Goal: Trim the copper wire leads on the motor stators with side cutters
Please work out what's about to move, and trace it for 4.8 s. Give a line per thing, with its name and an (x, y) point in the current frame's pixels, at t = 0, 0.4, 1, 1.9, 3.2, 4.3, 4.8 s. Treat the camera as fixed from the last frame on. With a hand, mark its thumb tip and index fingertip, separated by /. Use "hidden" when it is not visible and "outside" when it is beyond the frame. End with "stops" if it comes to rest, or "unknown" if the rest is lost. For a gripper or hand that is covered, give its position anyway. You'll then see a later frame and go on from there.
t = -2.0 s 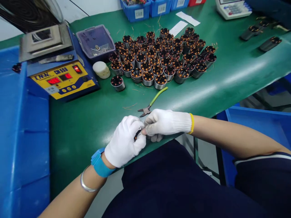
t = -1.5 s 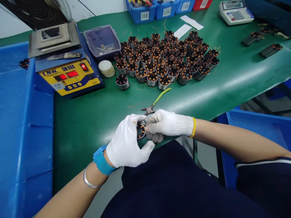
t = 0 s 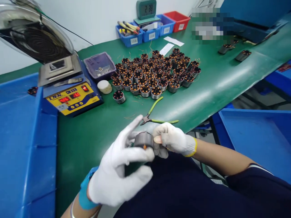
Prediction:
green-handled side cutters: (149, 118) (149, 118) (149, 118) (149, 118) (149, 118) (156, 111) (139, 135)
copper-wound motor stator: (144, 142) (143, 145) (143, 141) (137, 136) (128, 138) (120, 131) (120, 132)
left hand: (147, 164)/(149, 155) (145, 141)/(152, 144) (147, 151)/(147, 126) (145, 138)/(139, 136) (136, 137)/(131, 123) (127, 127)/(128, 132) (128, 127)/(128, 133)
right hand: (152, 141)/(155, 147) (152, 146)/(158, 151) (154, 144)/(159, 149) (150, 143)/(150, 138) (166, 127)/(165, 122) (161, 121)/(153, 103) (149, 149)/(140, 138)

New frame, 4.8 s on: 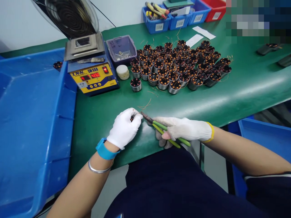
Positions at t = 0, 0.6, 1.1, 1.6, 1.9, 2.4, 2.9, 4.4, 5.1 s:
green-handled side cutters: (156, 124) (154, 123) (161, 115) (173, 101) stops
copper-wound motor stator: (133, 118) (134, 119) (131, 126) (140, 127) (218, 101) (277, 55) stops
copper-wound motor stator: (136, 84) (136, 84) (136, 84) (136, 84) (136, 84) (139, 103) (142, 125) stops
left hand: (141, 115)/(139, 121) (140, 116)/(138, 122) (113, 96)/(121, 97) unknown
right hand: (162, 140)/(152, 128) (159, 138)/(151, 129) (163, 123)/(161, 108) (139, 132)/(139, 126) (216, 107)/(219, 99) (141, 96)/(131, 79) (147, 129)/(137, 121) (145, 114)/(147, 103) (149, 131)/(149, 108)

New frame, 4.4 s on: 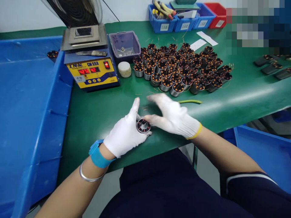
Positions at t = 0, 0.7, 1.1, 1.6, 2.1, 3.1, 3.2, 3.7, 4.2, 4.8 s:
copper-wound motor stator: (144, 126) (143, 126) (143, 127) (145, 128) (145, 126) (148, 128) (148, 128) (148, 128) (149, 131) (154, 137)
left hand: (150, 131)/(137, 98) (148, 132)/(141, 100) (152, 132)/(149, 108) (151, 128)/(151, 125) (149, 128)/(151, 120) (151, 135)/(153, 123) (152, 137)/(154, 116) (151, 132)/(154, 120) (153, 125)/(152, 119) (146, 124)/(148, 131)
right hand: (147, 116)/(149, 105) (150, 134)/(151, 110) (152, 128)/(151, 129) (160, 128)/(161, 133) (153, 126)/(160, 133) (151, 131)/(156, 134) (152, 130)/(155, 134) (151, 129)/(155, 133) (158, 133)/(159, 137) (167, 140)/(170, 146)

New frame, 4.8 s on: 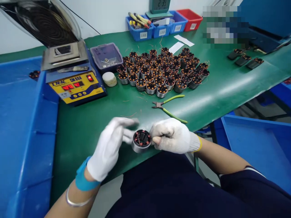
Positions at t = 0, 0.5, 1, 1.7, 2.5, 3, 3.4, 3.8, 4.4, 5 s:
green-handled side cutters: (162, 105) (162, 105) (162, 105) (162, 105) (161, 112) (176, 102) (147, 134) (146, 131) (148, 118) (148, 118)
copper-wound motor stator: (141, 140) (145, 142) (146, 153) (143, 134) (127, 127) (126, 125) (127, 124) (127, 124) (167, 114) (198, 106)
left hand: (128, 130)/(135, 136) (139, 142)/(133, 152) (141, 146)/(138, 144) (147, 140)/(144, 126) (133, 127)/(132, 123) (133, 124)/(133, 125) (132, 123)/(134, 124) (133, 124)/(134, 125) (108, 106)/(108, 104) (120, 110)/(118, 109)
right hand: (152, 142)/(156, 146) (152, 139)/(156, 144) (150, 144)/(155, 147) (153, 130)/(149, 128) (172, 125)/(167, 107) (169, 120)/(164, 101) (152, 155)/(144, 142) (148, 148)/(140, 136) (119, 141)/(114, 125) (201, 96)/(210, 77)

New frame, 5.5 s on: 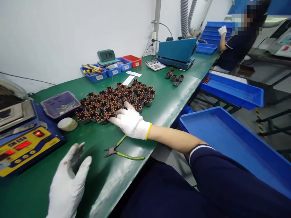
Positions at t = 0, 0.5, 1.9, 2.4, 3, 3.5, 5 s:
copper-wound motor stator: (124, 118) (124, 118) (118, 164) (116, 163) (111, 167) (110, 167) (114, 165)
right hand: (116, 124)/(111, 121) (120, 167)/(112, 155) (112, 153)/(113, 150) (122, 157)/(125, 160) (106, 177)/(106, 168) (102, 177)/(107, 173) (118, 165)/(117, 150)

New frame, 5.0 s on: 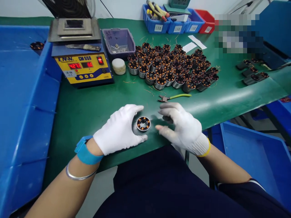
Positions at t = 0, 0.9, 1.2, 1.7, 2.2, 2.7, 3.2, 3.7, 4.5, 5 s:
copper-wound motor stator: (143, 124) (143, 130) (145, 130) (148, 129) (144, 129) (149, 128) (153, 131) (156, 138) (150, 133) (148, 130)
left hand: (145, 134)/(143, 110) (149, 129)/(148, 125) (149, 128)/(149, 128) (149, 131)/(149, 128) (150, 138)/(152, 107) (154, 132)/(150, 121) (148, 123)/(149, 126) (157, 148)/(151, 148) (155, 139)/(156, 126) (154, 132)/(152, 123)
right hand: (156, 127)/(157, 114) (157, 129)/(155, 133) (169, 123)/(163, 117) (146, 132)/(153, 135) (149, 132)/(150, 135) (157, 134)/(157, 136) (163, 136)/(165, 141) (165, 133)/(165, 139) (160, 136)/(162, 140) (160, 129)/(156, 125)

